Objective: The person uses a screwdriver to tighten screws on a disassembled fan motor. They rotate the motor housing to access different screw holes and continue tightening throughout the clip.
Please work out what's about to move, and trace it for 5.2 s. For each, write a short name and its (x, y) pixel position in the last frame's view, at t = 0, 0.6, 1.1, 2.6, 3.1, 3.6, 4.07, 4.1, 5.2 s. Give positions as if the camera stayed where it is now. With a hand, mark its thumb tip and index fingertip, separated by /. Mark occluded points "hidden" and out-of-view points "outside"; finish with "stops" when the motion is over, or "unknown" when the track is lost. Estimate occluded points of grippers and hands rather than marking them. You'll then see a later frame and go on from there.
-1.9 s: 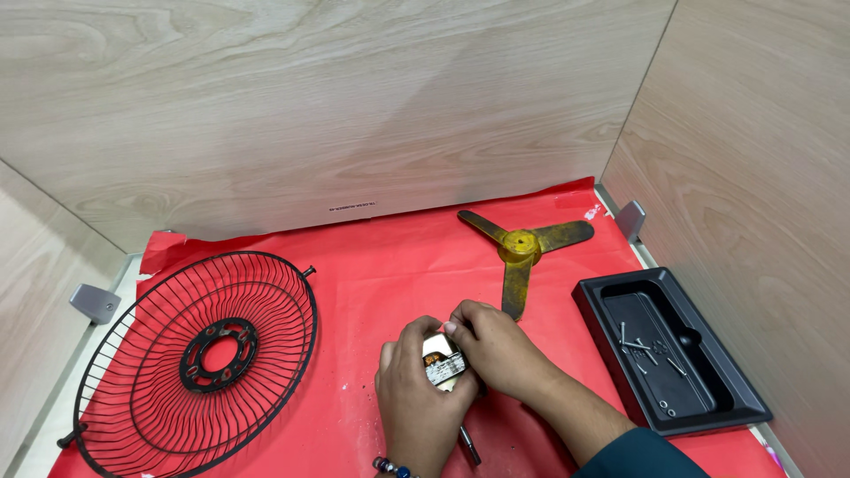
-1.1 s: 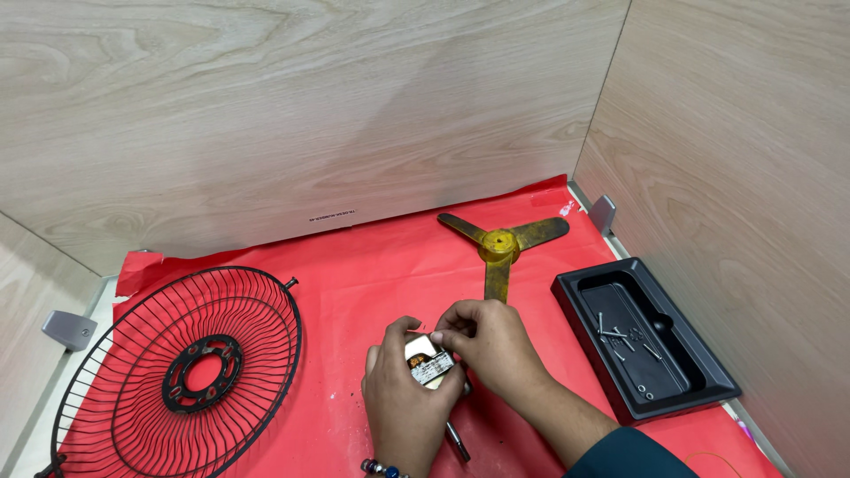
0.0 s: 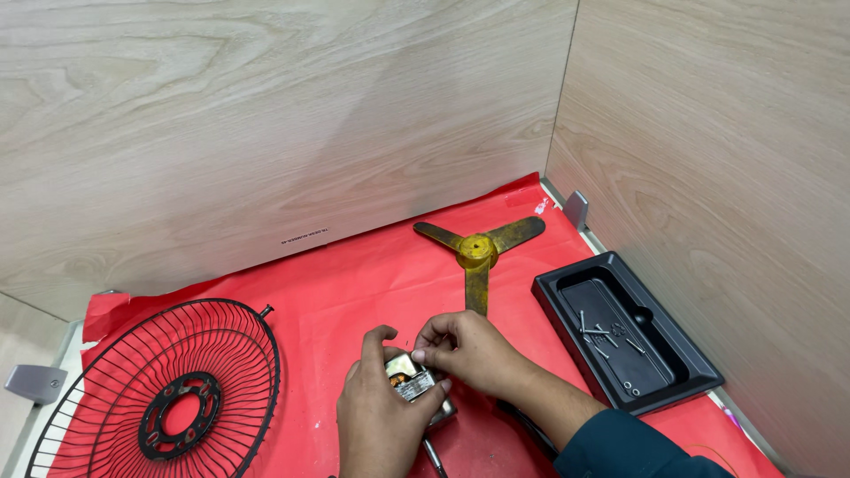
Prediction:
left hand: (450, 384)/(391, 330) (450, 390)/(394, 345) (447, 394)/(390, 339) (433, 386)/(382, 343) (446, 391)/(391, 339) (441, 389)/(397, 344) (448, 398)/(401, 342) stops

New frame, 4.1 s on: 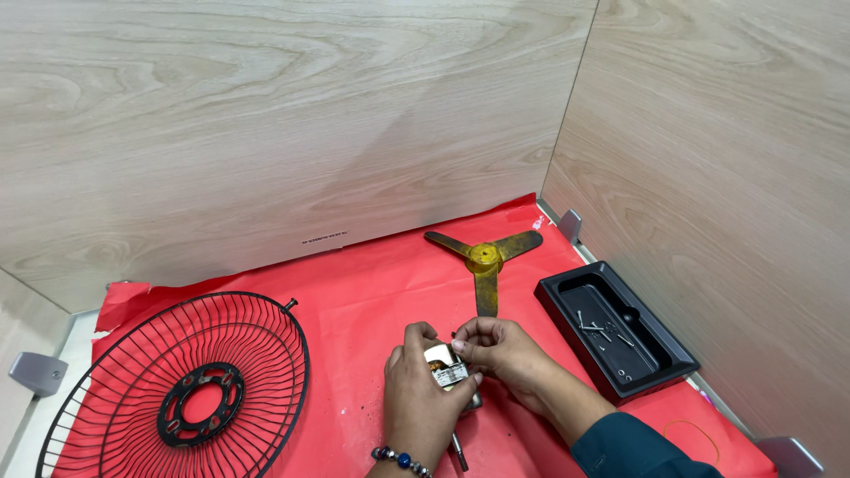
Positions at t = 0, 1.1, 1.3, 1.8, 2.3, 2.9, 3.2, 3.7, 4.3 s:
left hand: (477, 381)/(433, 330) (472, 379)/(431, 328) (469, 377)/(430, 328) (466, 378)/(448, 336) (465, 381)/(453, 341) (464, 382)/(452, 341) (474, 399)/(455, 342) (466, 372)/(454, 343) (466, 384)/(455, 350)
right hand: (455, 344)/(455, 344) (455, 347)/(452, 343) (451, 348)/(440, 326) (454, 348)/(442, 309) (461, 351)/(478, 314) (457, 345)/(462, 359) (459, 343)/(464, 354) (462, 348)/(464, 351) (459, 355)/(462, 361)

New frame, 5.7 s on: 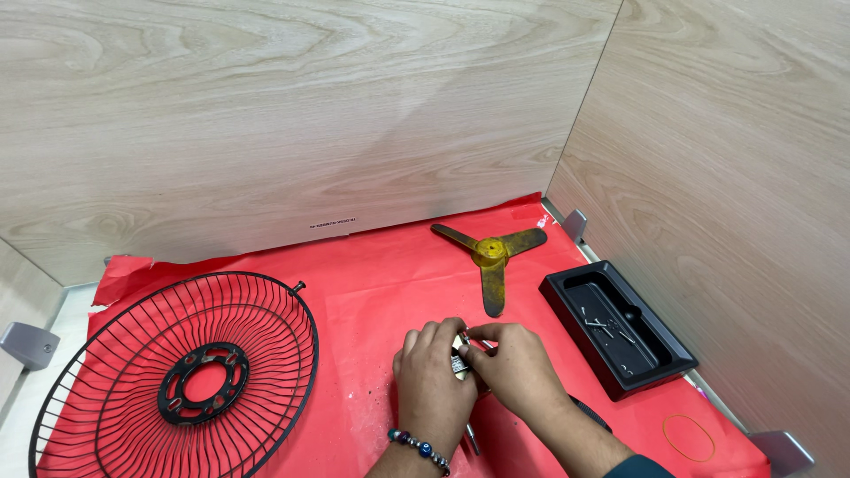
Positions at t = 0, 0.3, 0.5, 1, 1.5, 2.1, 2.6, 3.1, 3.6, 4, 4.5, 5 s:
left hand: (471, 359)/(462, 328) (468, 354)/(459, 326) (482, 380)/(459, 328) (480, 378)/(452, 323) (480, 371)/(449, 323) (488, 371)/(453, 325) (490, 370)/(452, 320) (476, 372)/(448, 319) (484, 371)/(445, 315) (487, 371)/(446, 318) (487, 378)/(446, 318) (473, 366)/(449, 318)
right hand: (463, 349)/(470, 329) (468, 350)/(473, 347) (466, 343)/(478, 343) (462, 335)/(471, 351) (460, 336)/(468, 341) (461, 343)/(466, 339) (465, 334)/(464, 332) (452, 342)/(459, 346) (458, 307)/(466, 309) (474, 294)/(487, 279) (446, 331)/(468, 303) (447, 343)/(466, 308)

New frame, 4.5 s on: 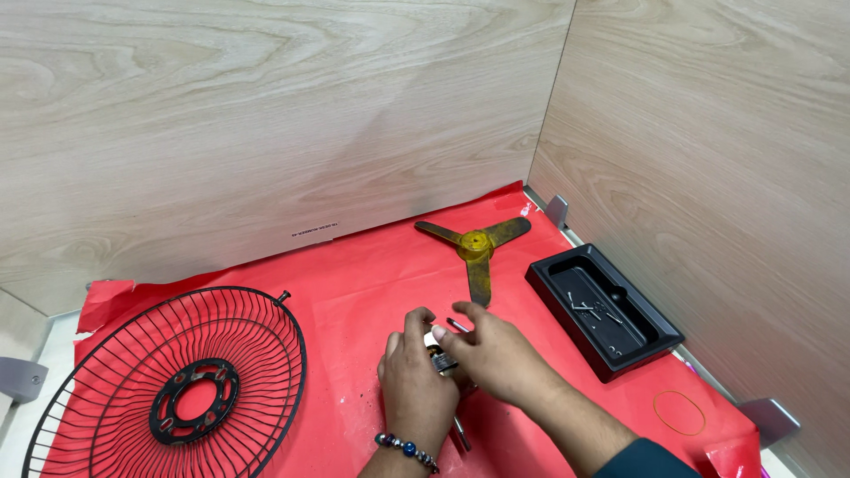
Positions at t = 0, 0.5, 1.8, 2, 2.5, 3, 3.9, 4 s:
metal fan motor: (444, 361) (440, 357) (431, 334) (431, 328) (431, 326) (434, 330) stops
black-handled screwdriver: (458, 325) (458, 325) (521, 352) (495, 382) stops
left hand: (474, 370)/(430, 314) (460, 359)/(432, 314) (447, 311)/(430, 309) (429, 283)/(428, 294) (427, 284)/(428, 294) (431, 286)/(429, 297) stops
right hand: (428, 327)/(451, 298) (429, 339)/(448, 303) (523, 364)/(524, 334) (499, 392)/(489, 357) (496, 406)/(485, 369) (498, 389)/(494, 357) (501, 388)/(491, 415) (481, 390)/(498, 420)

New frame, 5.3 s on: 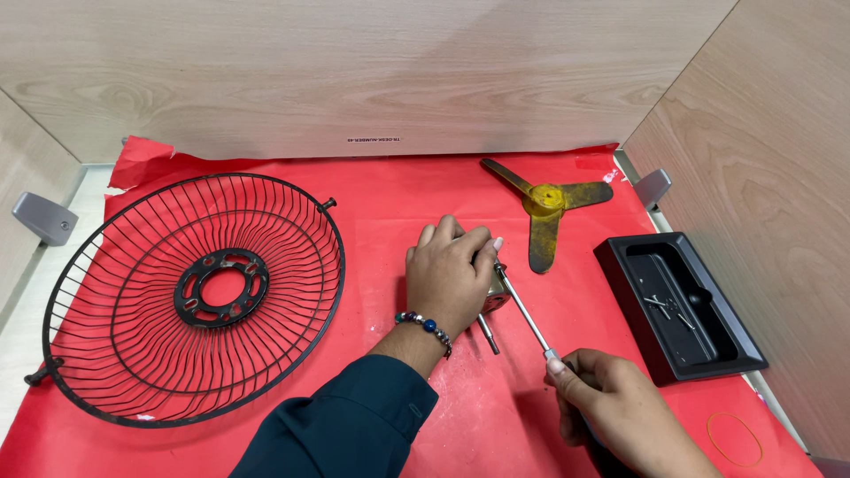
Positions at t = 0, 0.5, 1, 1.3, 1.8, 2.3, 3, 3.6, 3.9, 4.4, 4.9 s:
metal fan motor: (489, 289) (489, 287) (485, 284) (483, 286) (478, 282) (459, 278) (474, 284) (499, 287) (499, 287) (497, 284) (485, 283)
black-handled screwdriver: (554, 362) (544, 361) (554, 361) (574, 357) (602, 376) (603, 352) (578, 354) stops
long silver screw: hidden hidden hidden hidden hidden hidden hidden hidden hidden (669, 289) (609, 300)
left hand: (498, 242)/(485, 254) (494, 238)/(482, 245) (491, 238)/(482, 241) (495, 244)/(482, 250) (507, 267)/(485, 230) (482, 320)/(424, 247) (492, 300)/(484, 240) (515, 325)/(520, 255) (513, 326)/(515, 264) (523, 328)/(507, 264) (491, 331)/(459, 239)
right hand: (546, 363)/(558, 394) (559, 345)/(538, 371) (562, 338)/(544, 360) (572, 344)/(581, 349) (591, 364)/(571, 357) (580, 372)/(614, 342) (566, 373)/(587, 347) (699, 331)/(697, 320) (662, 315)/(664, 300) (680, 300)/(686, 299) (604, 315)/(606, 291)

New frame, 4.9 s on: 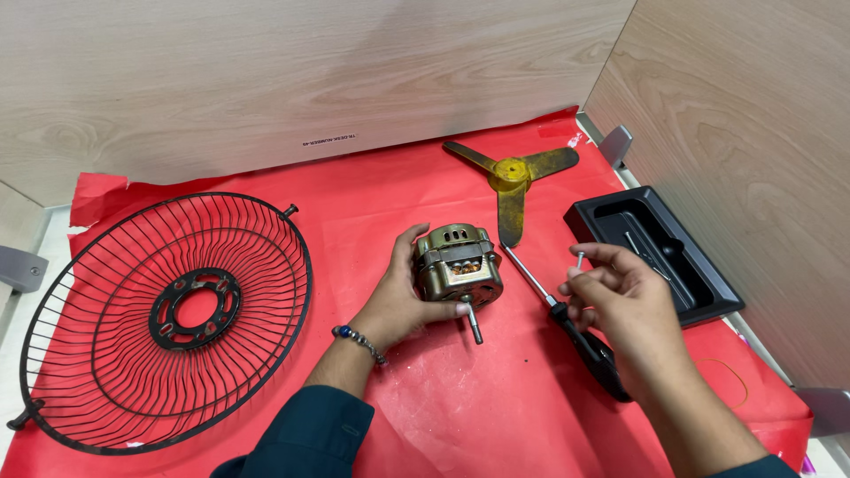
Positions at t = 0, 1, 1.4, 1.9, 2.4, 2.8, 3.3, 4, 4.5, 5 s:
metal fan motor: (457, 266) (403, 233) (401, 210) (426, 228) (461, 220) (496, 237) (504, 253) (479, 291) (476, 294) (464, 295)
long silver screw: (579, 262) (524, 289) (506, 295) (654, 250) hidden hidden hidden hidden hidden hidden
left hand: (467, 311)/(428, 226) (383, 228)/(423, 242) (404, 221)/(415, 209) (426, 257)/(422, 215) (465, 257)/(434, 198) (490, 261)/(477, 182) (470, 272)/(515, 223) (480, 257)/(467, 244) (484, 267)/(467, 254) (465, 268)/(453, 255)
right hand: (576, 277)/(576, 253) (526, 288)/(529, 292) (521, 291)/(515, 311) (668, 252)/(662, 256) (579, 216)/(534, 239) (563, 209)/(504, 241) (541, 231)/(513, 204) (497, 303)/(503, 239) (495, 303)/(498, 243) (481, 305)/(482, 244)

